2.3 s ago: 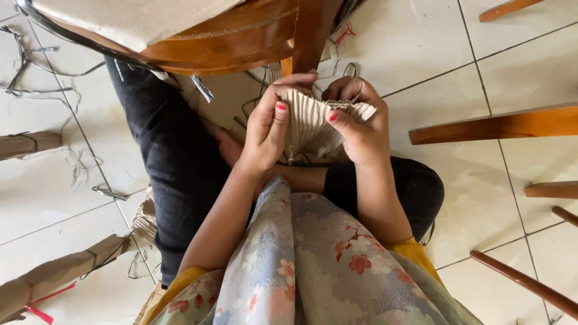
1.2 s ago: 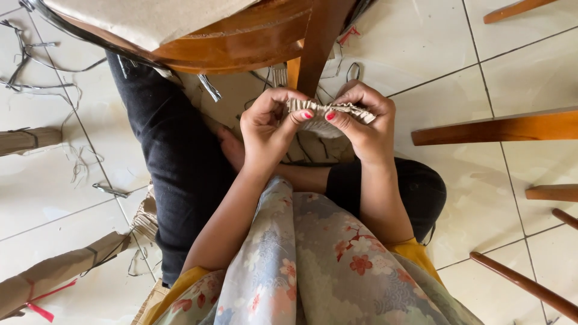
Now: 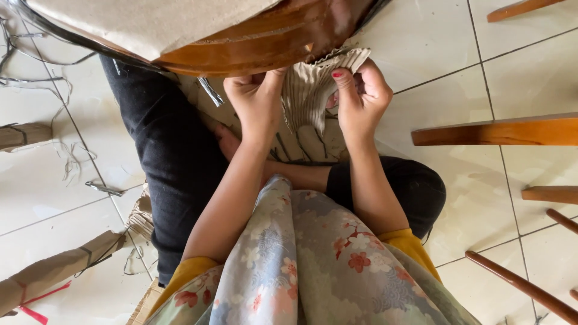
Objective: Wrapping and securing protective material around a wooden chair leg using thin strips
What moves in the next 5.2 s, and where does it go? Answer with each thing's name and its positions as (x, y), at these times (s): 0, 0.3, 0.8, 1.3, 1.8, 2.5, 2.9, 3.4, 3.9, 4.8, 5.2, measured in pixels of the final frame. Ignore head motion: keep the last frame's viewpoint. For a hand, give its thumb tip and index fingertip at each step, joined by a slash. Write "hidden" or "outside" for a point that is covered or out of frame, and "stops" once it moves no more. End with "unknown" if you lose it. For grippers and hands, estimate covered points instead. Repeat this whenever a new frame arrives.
corrugated cardboard piece: (314, 88) (313, 99) (311, 79) (318, 85) (318, 86) (316, 83) (317, 83) (319, 102) (324, 106) (323, 82) (314, 77)
gray plastic strip: (361, 71) (361, 71) (361, 71) (357, 83) (359, 88) (350, 75) (328, 69) (387, 58) (402, 106) (345, 109) (305, 119)
left hand: (283, 57)/(281, 63) (281, 60)/(278, 61) (311, 85)/(274, 73) (313, 90)/(280, 79) (318, 85)/(285, 69) (315, 85)/(286, 71) (300, 84)/(292, 75) (295, 79)/(284, 71) (300, 80)/(289, 69) (316, 81)/(287, 70) (303, 81)/(291, 69)
right hand: (334, 70)/(339, 69) (339, 57)/(338, 57) (348, 83)/(352, 74) (336, 111)/(345, 105) (340, 84)/(343, 77) (354, 66)/(345, 61) (350, 64)/(344, 50) (412, 69)/(435, 26) (419, 90)/(405, 83) (370, 65)/(372, 64) (352, 47)/(337, 36)

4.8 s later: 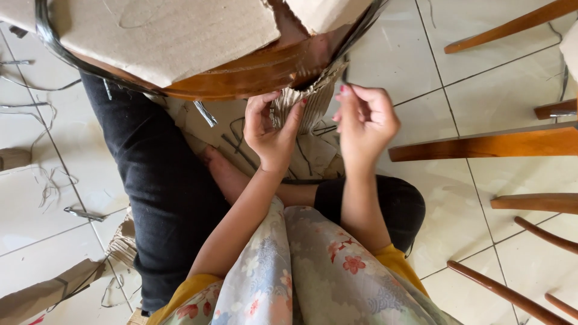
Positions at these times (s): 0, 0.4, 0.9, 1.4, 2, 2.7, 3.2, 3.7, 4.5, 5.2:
corrugated cardboard piece: (309, 104) (299, 100) (302, 100) (298, 102) (291, 108) (296, 99) (301, 97) (293, 97) stops
gray plastic strip: (334, 122) (312, 129) (322, 102) (259, 108) (258, 114) (253, 102) (249, 103) (305, 125) (332, 117) (328, 125)
left hand: (302, 103)/(276, 94) (291, 103)/(279, 93) (289, 98)/(274, 115) (287, 100)/(271, 84) (288, 98)/(274, 92) (237, 106)/(241, 100) (210, 123)/(215, 114) (298, 160)/(313, 157) (305, 108)/(313, 99) (311, 118)/(322, 101)
right hand: (348, 89)/(350, 88) (332, 75)/(319, 66) (329, 79)/(321, 79) (327, 75)/(321, 56) (305, 101)/(336, 82) (287, 80)/(335, 79) (288, 73)/(333, 76) (332, 97)/(325, 101) (298, 132)/(350, 106) (336, 122)/(334, 119)

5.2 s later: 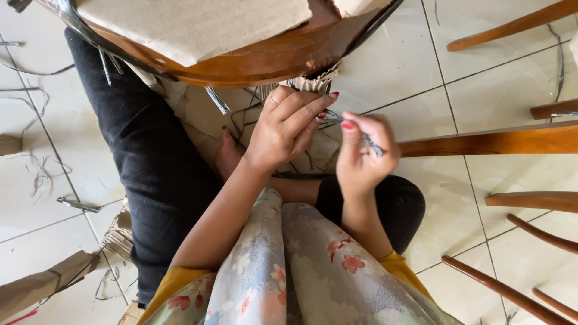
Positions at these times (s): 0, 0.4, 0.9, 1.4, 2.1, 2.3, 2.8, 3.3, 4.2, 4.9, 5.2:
gray plastic strip: (339, 119) (324, 101) (314, 112) (311, 110) (303, 105) (299, 104) (302, 96) (300, 94) (315, 108) (313, 106) (307, 105)
left hand: (321, 112)/(333, 94) (304, 110)/(317, 107) (310, 123)/(315, 122) (305, 124)/(316, 124) (268, 106)/(284, 120) (262, 87)/(276, 102) (254, 84)/(251, 83) (290, 98)/(290, 88) (306, 102)/(311, 99) (304, 104)/(310, 101) (299, 113)/(288, 95)
right hand: (347, 117)/(344, 113) (328, 95)/(333, 98) (321, 98)/(316, 98) (312, 117)/(329, 115) (353, 119)/(335, 131) (325, 142)/(317, 152) (342, 106)/(340, 122) (343, 108)/(338, 119) (306, 162)/(297, 146) (313, 104)/(315, 108) (313, 97)/(314, 98)

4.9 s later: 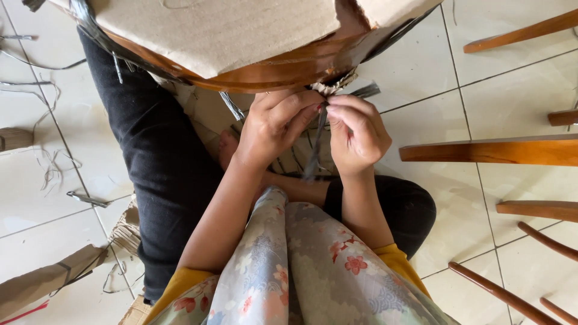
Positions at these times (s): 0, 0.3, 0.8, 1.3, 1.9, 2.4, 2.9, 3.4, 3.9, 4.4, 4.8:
gray plastic strip: (325, 105) (320, 104) (313, 103) (314, 100) (314, 99) (310, 100) (311, 100) (313, 98) (335, 100) stops
left hand: (316, 103)/(323, 100) (310, 111)/(301, 93) (305, 111)/(290, 102) (305, 104)/(279, 100) (310, 109)/(260, 66) (302, 113)/(268, 109) (293, 114)/(261, 126) (282, 100)/(243, 114) (277, 110)/(263, 103) (278, 175)/(264, 174) (267, 171)/(261, 172)
right hand: (326, 103)/(328, 108) (327, 96)/(327, 97) (330, 99)/(317, 100) (322, 101)/(313, 110) (319, 103)/(310, 112) (318, 103)/(310, 107) (325, 101)/(321, 101) (358, 92)/(348, 96) (340, 140)/(340, 137) (312, 155)/(318, 152) (287, 157)/(296, 157)

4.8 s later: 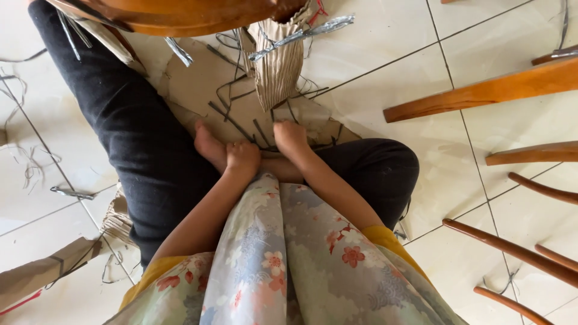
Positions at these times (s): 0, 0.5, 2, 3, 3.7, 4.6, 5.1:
gray plastic strip: (274, 121) (250, 95) (235, 55) (231, 71) (219, 62) (277, 77) (297, 75)
left hand: (255, 152)/(249, 153) (252, 155)/(248, 153) (239, 48)/(253, 42) (259, 103)/(268, 104) (228, 98)/(239, 95) (266, 101)/(272, 97) (274, 88)/(282, 84)
right hand: (274, 135)/(283, 134) (286, 122)/(288, 124) (337, 35)/(343, 42) (311, 77)/(311, 87) (269, 71)/(293, 83) (271, 86)/(292, 82) (284, 88)/(298, 56)

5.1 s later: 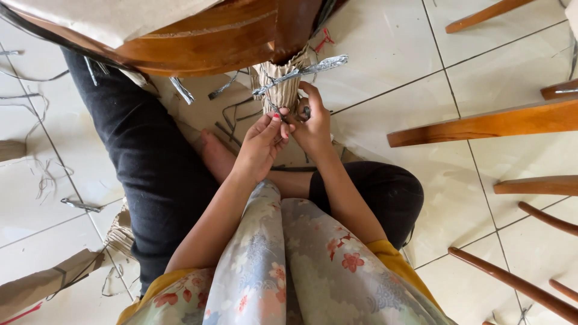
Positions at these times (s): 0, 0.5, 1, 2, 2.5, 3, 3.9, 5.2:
gray plastic strip: (289, 115) (295, 108) (300, 112) (294, 109) (301, 115) (283, 113) (285, 113) (291, 114)
left hand: (276, 115)/(284, 110) (282, 109)/(291, 108) (297, 111)/(295, 125) (297, 109)/(300, 115) (296, 109)/(298, 121) (290, 115)/(287, 119) (291, 117)/(292, 122) (292, 117)/(295, 120)
right hand: (286, 114)/(299, 85) (297, 110)/(297, 98) (306, 118)/(310, 123) (295, 117)/(302, 118) (309, 129)/(312, 132) (288, 108)/(289, 108) (273, 129)/(292, 114) (306, 112)/(298, 110)

